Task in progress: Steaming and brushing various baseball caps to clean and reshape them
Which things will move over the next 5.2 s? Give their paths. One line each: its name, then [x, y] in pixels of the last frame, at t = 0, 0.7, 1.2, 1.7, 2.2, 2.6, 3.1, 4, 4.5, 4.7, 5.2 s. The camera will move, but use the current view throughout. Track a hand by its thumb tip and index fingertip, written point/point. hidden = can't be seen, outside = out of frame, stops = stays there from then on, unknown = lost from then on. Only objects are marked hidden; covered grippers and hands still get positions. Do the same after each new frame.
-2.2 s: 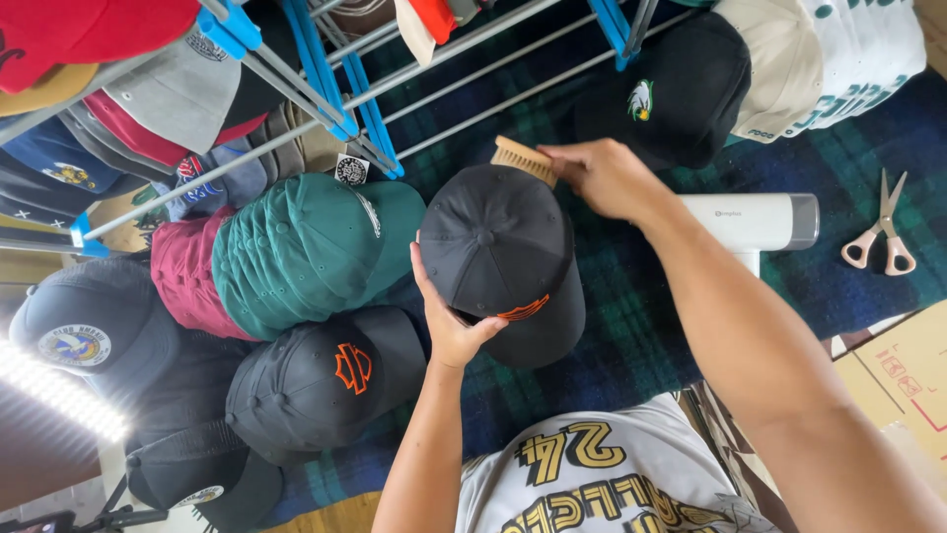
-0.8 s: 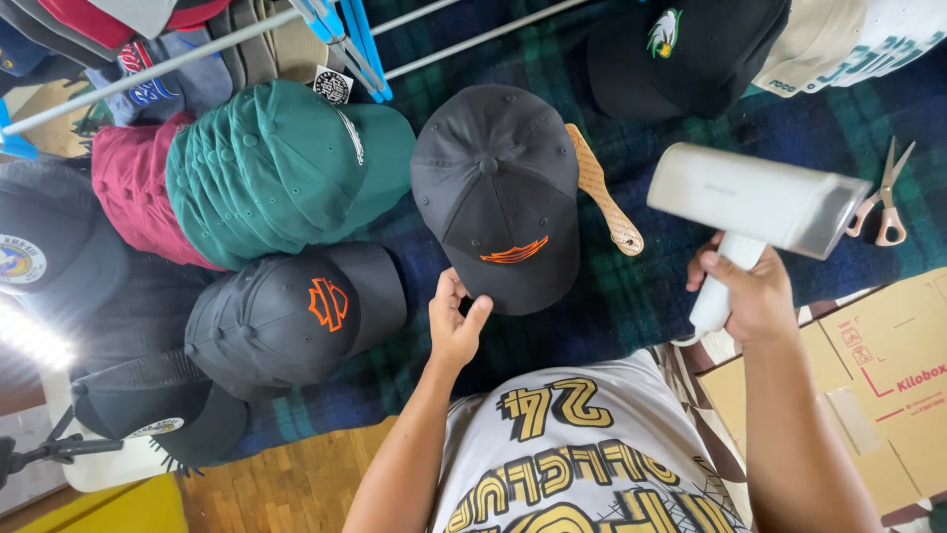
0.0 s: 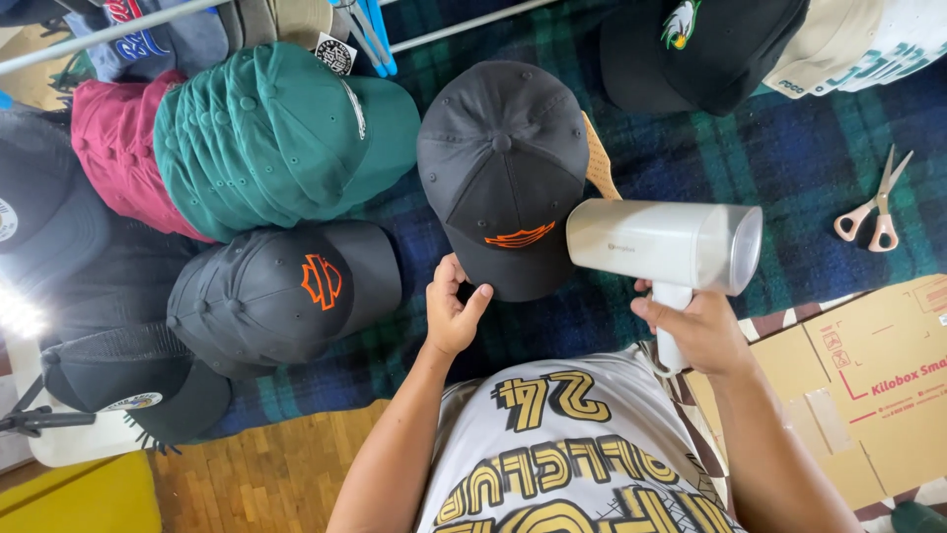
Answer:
wooden bristle brush: [601, 169] [601, 169] [601, 169] [601, 169] [601, 169] [601, 169] [601, 169] [617, 159] [625, 220] [581, 292] [548, 301]
white handheld steamer: [666, 255] [646, 278] [476, 331] [438, 317] [619, 311] [668, 254] [741, 192] [738, 170] stops
left hand: [485, 282]/[467, 278] [452, 284]/[471, 253] [379, 278]/[401, 232] [373, 278]/[400, 233] [466, 284]/[452, 237] [495, 285]/[472, 245] [496, 281]/[475, 241] [495, 278]/[477, 241] [493, 283]/[483, 262] stops
right hand: [634, 300]/[646, 296] [621, 318]/[636, 289] [514, 374]/[526, 341] [470, 360]/[491, 318] [609, 354]/[635, 318] [636, 283]/[636, 313] [726, 224]/[711, 225] [611, 211]/[625, 162] [632, 248]/[628, 229] [585, 315]/[583, 285] [559, 314]/[551, 286]

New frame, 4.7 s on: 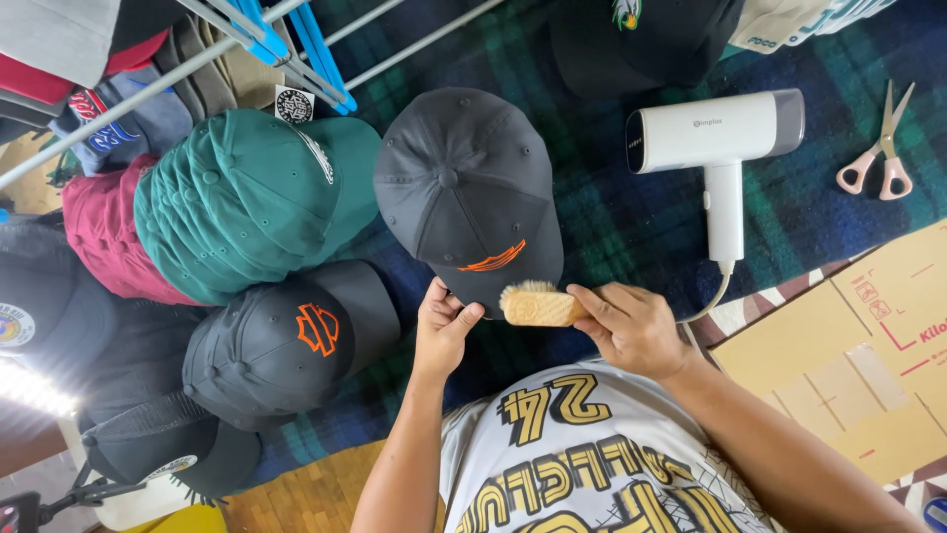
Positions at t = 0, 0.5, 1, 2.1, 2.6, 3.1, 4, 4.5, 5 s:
wooden bristle brush: [559, 308] [523, 326] [553, 284] [432, 305] [467, 339] [547, 251] [571, 170] [442, 68] [423, 80]
left hand: [484, 303]/[469, 283] [482, 301]/[469, 282] [419, 301]/[454, 273] [377, 311]/[428, 255] [368, 316]/[412, 253] [454, 301]/[366, 233] [503, 284]/[356, 205] [497, 280]/[366, 201] [494, 282]/[365, 198]
right hand: [578, 321]/[571, 291] [549, 327]/[535, 300] [589, 289]/[585, 279] [489, 319]/[456, 304] [545, 343]/[506, 334] [605, 274]/[592, 258] [603, 201]/[593, 179] [480, 58]/[466, 61] [487, 66]/[462, 68]

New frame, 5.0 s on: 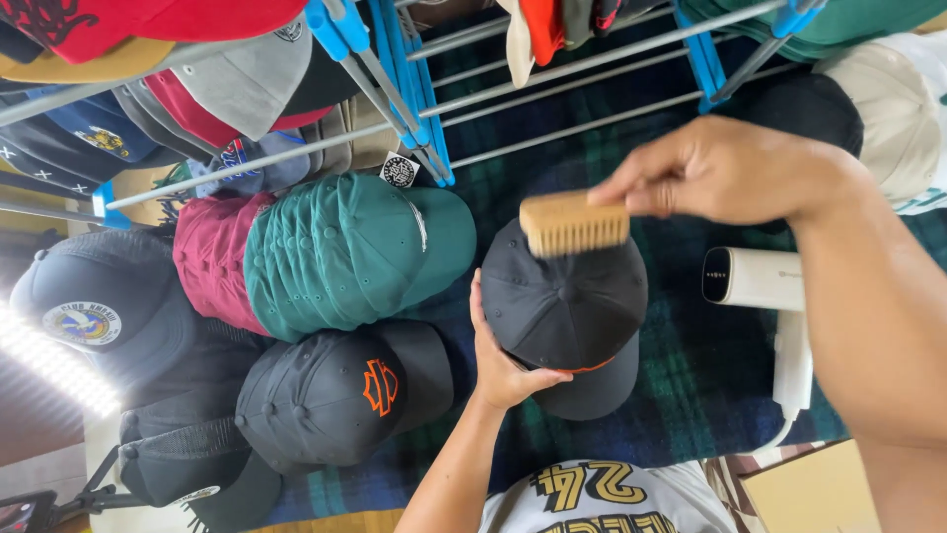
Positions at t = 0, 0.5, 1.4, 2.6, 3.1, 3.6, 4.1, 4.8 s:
wooden bristle brush: [590, 219] [547, 203] hidden [568, 389] [573, 375] [686, 347] [612, 398] [611, 424]
left hand: [574, 382]/[464, 276] [565, 380]/[462, 276] [562, 384]/[463, 278] [450, 374]/[490, 306] [454, 370]/[488, 308] [537, 378]/[488, 309] [546, 369]/[485, 305] [468, 354]/[484, 308]
right hand: [624, 202]/[597, 196] [557, 194]/[553, 202] [476, 224]/[487, 213] [608, 426]/[566, 405] [616, 410]/[575, 390] [706, 373]/[686, 369] [627, 423]/[620, 425] [646, 447]/[612, 436]

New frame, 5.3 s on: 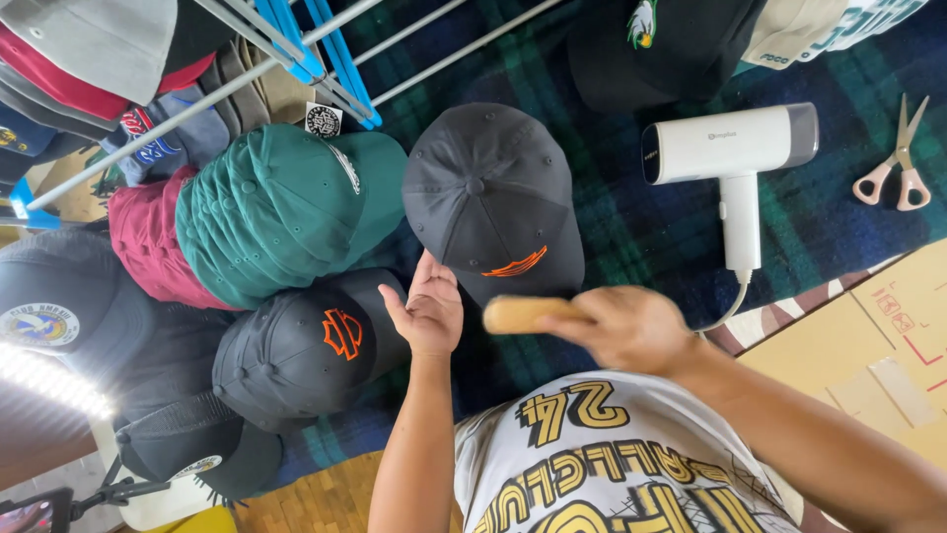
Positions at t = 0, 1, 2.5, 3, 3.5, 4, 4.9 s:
wooden bristle brush: [545, 315] [620, 283] [588, 185] [521, 173] [557, 124] [479, 125] [589, 197]
left hand: [381, 292]/[434, 244] [376, 294]/[428, 247] [506, 297]/[448, 244] stops
right hand: [588, 321]/[549, 318] [647, 307]/[628, 298] [610, 229]/[595, 206] [563, 205]/[521, 187] [581, 124]/[558, 113] [507, 111]/[479, 124] [649, 221]/[645, 203]

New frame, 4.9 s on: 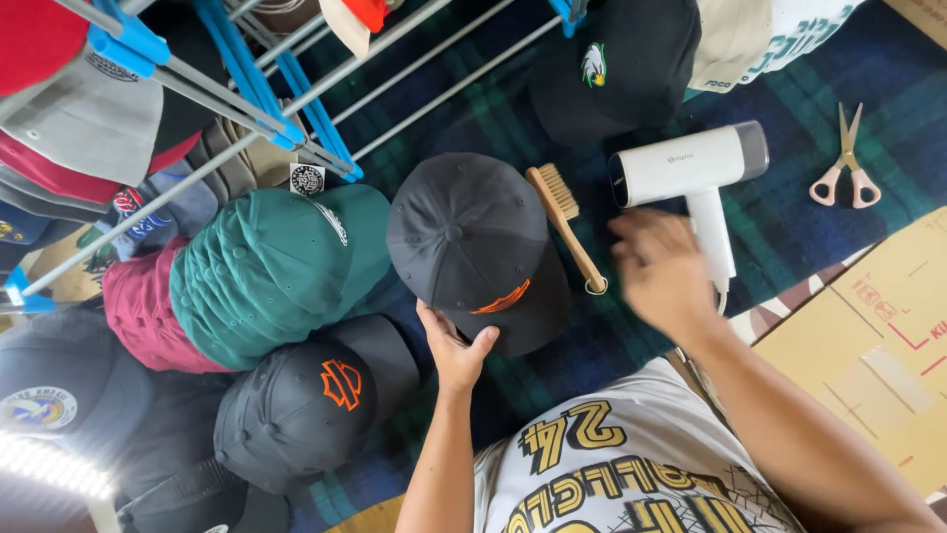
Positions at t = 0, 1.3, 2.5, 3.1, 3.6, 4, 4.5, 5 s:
white handheld steamer: [692, 173] [639, 263] [624, 297] [535, 382] [471, 402] [616, 336] [637, 249] [626, 270]
left hand: [497, 327]/[426, 280] [480, 324]/[421, 280] [431, 322]/[420, 281] [412, 329]/[419, 282] [384, 331]/[419, 285] [416, 327]/[421, 280] [497, 332]/[425, 278] [497, 329]/[424, 274]
right hand: [619, 243]/[612, 227] [625, 298]/[635, 293] [624, 327]/[628, 322] [582, 416]/[592, 378] [537, 420]/[534, 388] [614, 364]/[619, 343] [626, 289]/[621, 286] [594, 292]/[587, 318]

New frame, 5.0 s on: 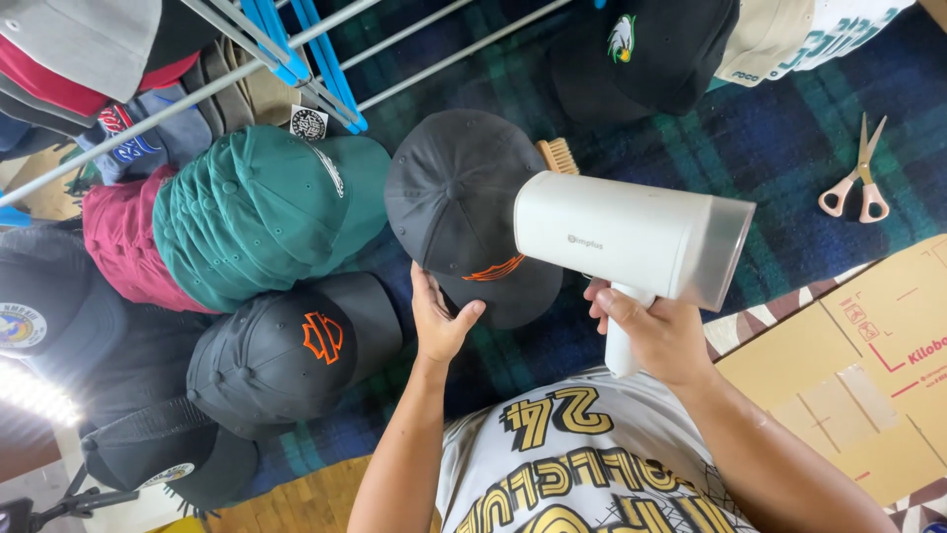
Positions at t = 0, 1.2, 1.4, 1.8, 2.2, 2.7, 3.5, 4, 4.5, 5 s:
white handheld steamer: [632, 247] [581, 85] [623, 93] [622, 122] [587, 67] [569, 41] [478, 54] [312, 77] [274, 240] [355, 316]
left hand: [488, 300]/[421, 236] [477, 303]/[420, 244] [478, 304]/[424, 243] [481, 303]/[424, 242] [478, 303]/[423, 242] [475, 303]/[417, 238] [472, 305]/[410, 238] [470, 307]/[410, 238] [411, 297]/[420, 248] [415, 260]/[422, 271]
right hand: [594, 270]/[582, 296] [578, 155]/[594, 185] [627, 141]/[624, 150] [633, 152]/[622, 173] [601, 140]/[614, 162] [587, 58]/[596, 88] [522, 111]/[576, 117] [349, 108]/[410, 95] [312, 231]/[352, 228] [420, 287]/[406, 279]

